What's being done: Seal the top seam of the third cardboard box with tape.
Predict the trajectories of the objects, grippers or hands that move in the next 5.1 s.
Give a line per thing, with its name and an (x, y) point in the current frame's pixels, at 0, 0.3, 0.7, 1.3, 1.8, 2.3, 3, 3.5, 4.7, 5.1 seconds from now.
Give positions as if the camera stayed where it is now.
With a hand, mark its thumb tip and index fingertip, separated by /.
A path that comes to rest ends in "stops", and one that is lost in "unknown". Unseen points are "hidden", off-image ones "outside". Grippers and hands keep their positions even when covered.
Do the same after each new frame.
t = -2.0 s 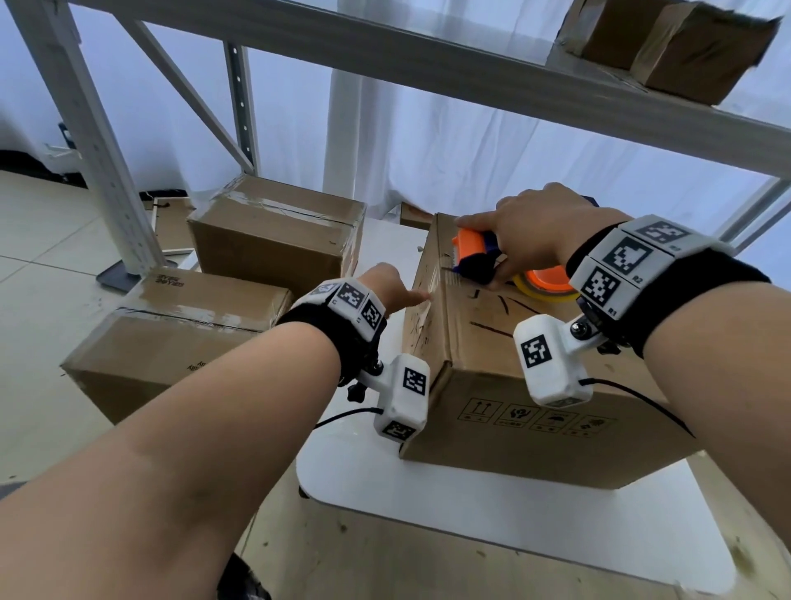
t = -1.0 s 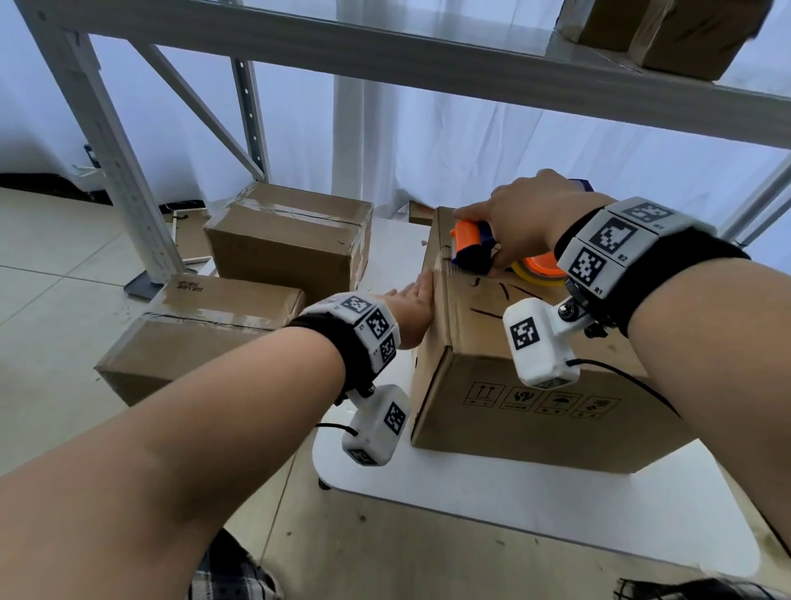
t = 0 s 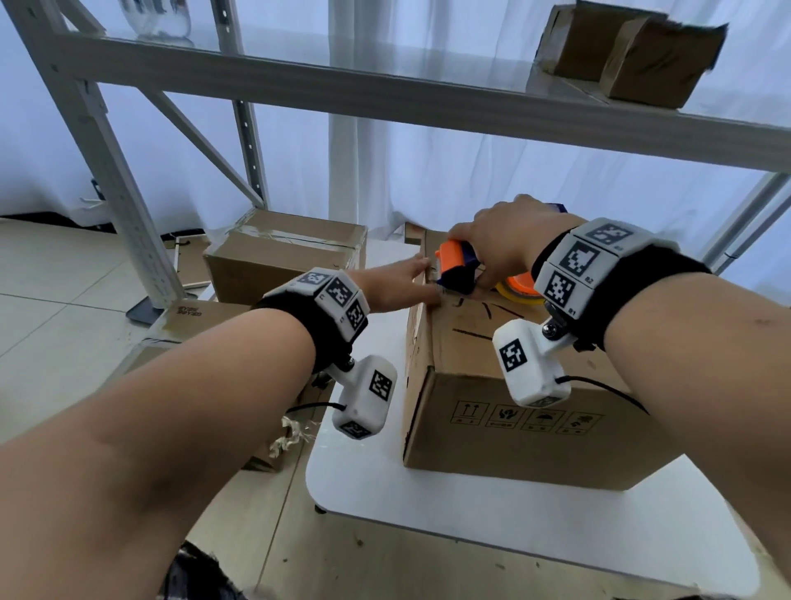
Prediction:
large cardboard box with handwritten marks: (531, 365) (531, 365) (531, 365) (531, 365) (531, 361) (537, 368) (552, 394) stops
orange and blue tape dispenser: (492, 272) (494, 266) (499, 264) (535, 272) (529, 269) (535, 276) (531, 274) (592, 278) (604, 272) (563, 268)
left hand: (447, 299)/(435, 256) (460, 306)/(454, 252) (462, 298)/(449, 260) (487, 318)/(458, 261) (477, 313)/(453, 252) (465, 304)/(446, 260) (490, 320)/(448, 267) (484, 314)/(445, 266) (530, 326)/(486, 270) (492, 323)/(451, 270)
right hand: (472, 290)/(453, 240) (482, 286)/(474, 239) (483, 282)/(448, 217) (519, 287)/(490, 229) (509, 281)/(484, 227) (519, 292)/(492, 233) (515, 302)/(496, 229) (574, 277)/(526, 240) (643, 266)/(641, 265) (601, 271)/(660, 223)

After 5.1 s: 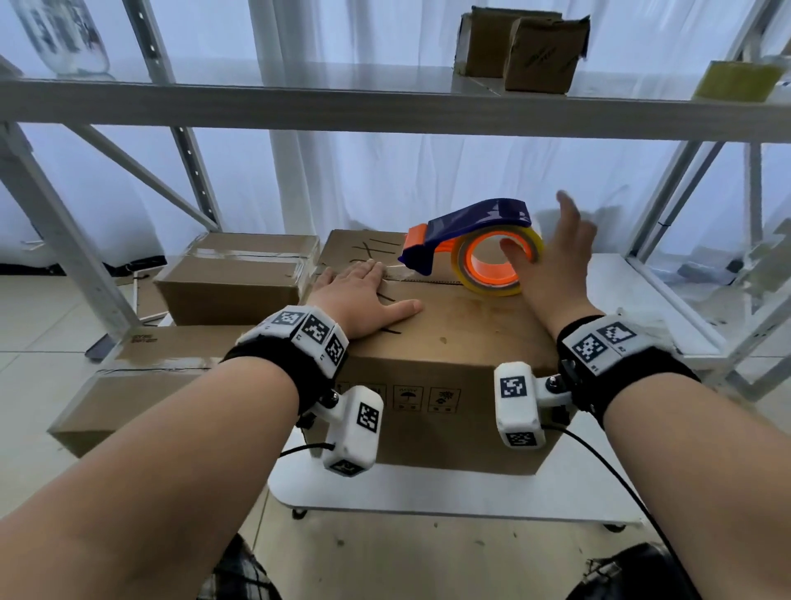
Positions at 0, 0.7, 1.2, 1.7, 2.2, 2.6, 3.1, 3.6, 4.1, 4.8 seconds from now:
orange and blue tape dispenser: (477, 245) (454, 261) (471, 259) (503, 260) (498, 260) (495, 257) (517, 261) (512, 261) (514, 252) (555, 267)
left hand: (417, 302)/(381, 261) (418, 303)/(382, 260) (419, 302)/(383, 264) (428, 302)/(387, 262) (417, 302)/(371, 260) (440, 305)/(398, 262) (429, 306)/(393, 264) (440, 301)/(413, 262) (459, 312)/(426, 261) (460, 309)/(430, 269)
right hand: (508, 243)/(550, 193) (481, 226)/(469, 207) (466, 221)/(427, 206) (506, 229)/(464, 207) (501, 232)/(461, 209) (496, 223)/(460, 203) (525, 227)/(482, 208) (517, 227)/(479, 215) (522, 211)/(480, 194) (565, 233)/(524, 211)

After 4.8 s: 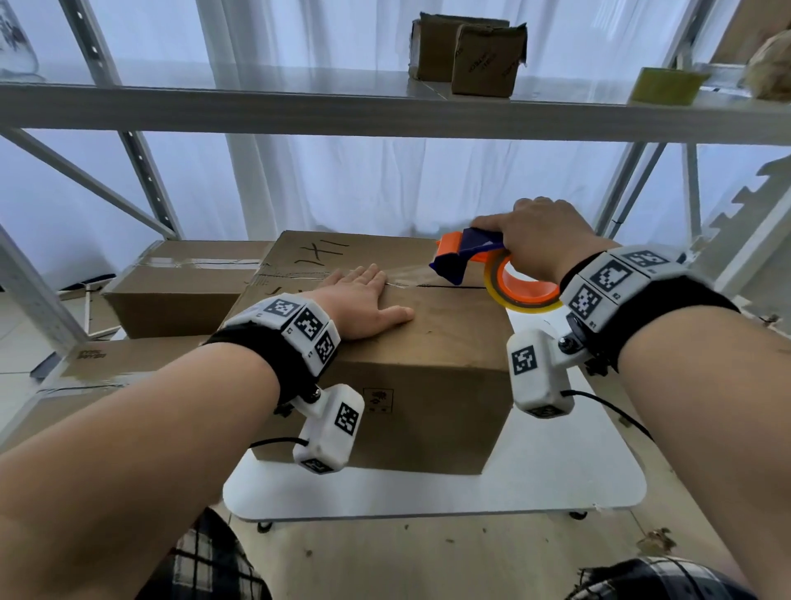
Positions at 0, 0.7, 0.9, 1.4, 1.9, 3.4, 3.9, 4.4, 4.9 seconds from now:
large cardboard box with handwritten marks: (377, 349) (377, 349) (373, 350) (337, 349) (333, 347) (333, 347) (333, 347) (315, 331) (317, 331)
orange and blue tape dispenser: (501, 266) (496, 267) (498, 269) (462, 268) (524, 273) (519, 279) (525, 277) (543, 309) (543, 308)
left hand: (410, 310)/(383, 271) (387, 292)/(352, 263) (444, 311)/(403, 267) (408, 313)/(373, 269) (406, 309)/(376, 270) (448, 317)/(412, 276) (481, 325)/(414, 273) (444, 314)/(403, 266) (445, 318)/(438, 272)
right hand: (508, 232)/(469, 212) (506, 235)/(466, 215) (504, 235)/(466, 213) (466, 233)/(431, 215) (535, 244)/(495, 218) (531, 260)/(503, 223) (532, 250)/(502, 220) (555, 290)/(528, 252) (532, 314)/(555, 285)

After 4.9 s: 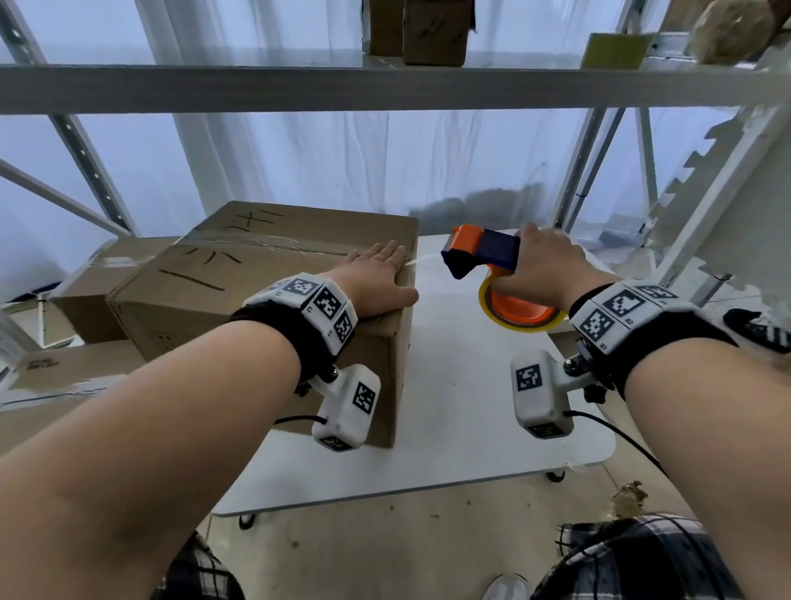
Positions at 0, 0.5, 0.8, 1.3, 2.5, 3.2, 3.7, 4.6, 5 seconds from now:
large cardboard box with handwritten marks: (278, 314) (296, 283) (305, 287) (305, 287) (305, 287) (316, 277) (351, 278) stops
orange and blue tape dispenser: (507, 275) (456, 306) (452, 328) (457, 343) (471, 340) (485, 383) (489, 343) (448, 374) (448, 374)
left hand: (410, 291)/(402, 246) (378, 271)/(396, 236) (378, 280)/(400, 241) (375, 282)/(397, 241) (381, 284)/(396, 237) (380, 280)/(397, 237) (370, 286)/(402, 244) stops
right hand: (496, 281)/(517, 251) (446, 307)/(449, 245) (447, 328)/(463, 269) (450, 342)/(458, 281) (458, 326)/(434, 302) (478, 374)/(467, 357) (481, 324)/(503, 342) (411, 262)/(404, 277) (391, 268)/(394, 285)

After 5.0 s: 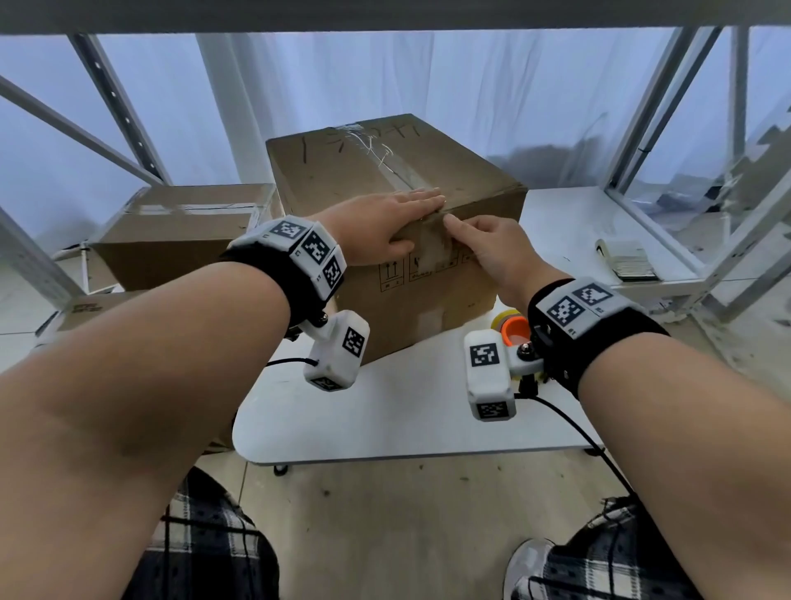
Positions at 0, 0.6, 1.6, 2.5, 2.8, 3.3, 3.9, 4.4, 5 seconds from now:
large cardboard box with handwritten marks: (393, 235) (393, 235) (393, 235) (393, 235) (391, 233) (367, 245) (363, 247) (354, 243) (372, 261)
left hand: (413, 241)/(443, 189) (411, 238)/(444, 190) (445, 212)/(442, 188) (442, 215)/(431, 190) (377, 212)/(377, 192) (405, 198)/(411, 194) (339, 190)/(332, 173) (363, 208)/(359, 186) (423, 200)/(413, 183)
right hand: (442, 217)/(443, 238) (440, 236)/(444, 243) (436, 249)/(444, 258) (462, 210)/(456, 232) (428, 204)/(421, 259) (421, 207)/(462, 186) (415, 214)/(431, 199) (377, 239)/(421, 183) (479, 274)/(440, 202)

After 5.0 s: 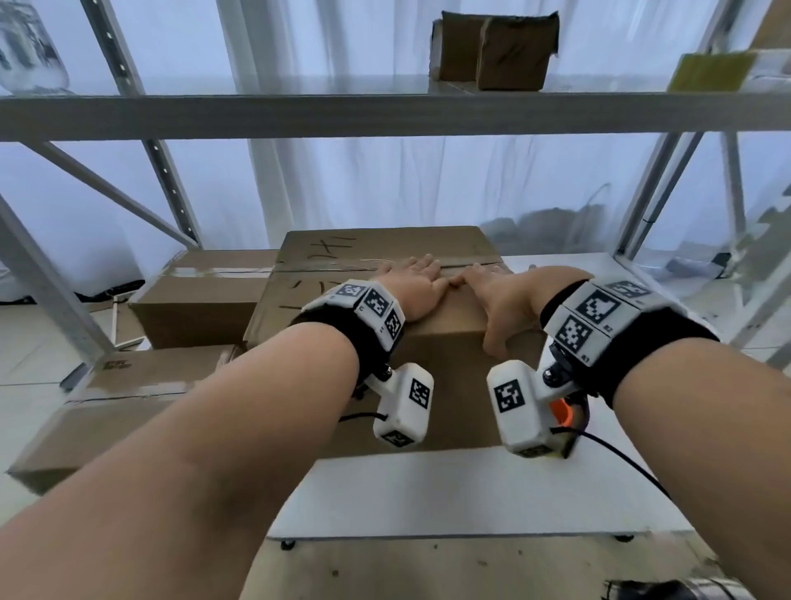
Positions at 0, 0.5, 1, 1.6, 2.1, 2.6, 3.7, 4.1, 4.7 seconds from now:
large cardboard box with handwritten marks: (393, 334) (398, 331) (383, 315) (379, 315) (380, 306) (422, 302) stops
orange and blue tape dispenser: (566, 418) (566, 418) (566, 418) (566, 418) (566, 418) (566, 418) (570, 418) (558, 412) (376, 388)
left hand: (443, 279)/(433, 262) (397, 278)/(382, 258) (306, 284)/(296, 262) (330, 286)/(337, 272) (383, 291)/(402, 266) (451, 307)/(443, 261) (444, 312)/(445, 268) (404, 307)/(404, 279) (345, 279)/(355, 318)
right hand: (496, 352)/(457, 280) (475, 339)/(440, 265) (443, 287)/(407, 253) (372, 331)/(358, 291) (458, 304)/(439, 267) (553, 360)/(569, 345) (549, 388)/(555, 395) (515, 363)/(521, 322) (433, 344)/(418, 296)

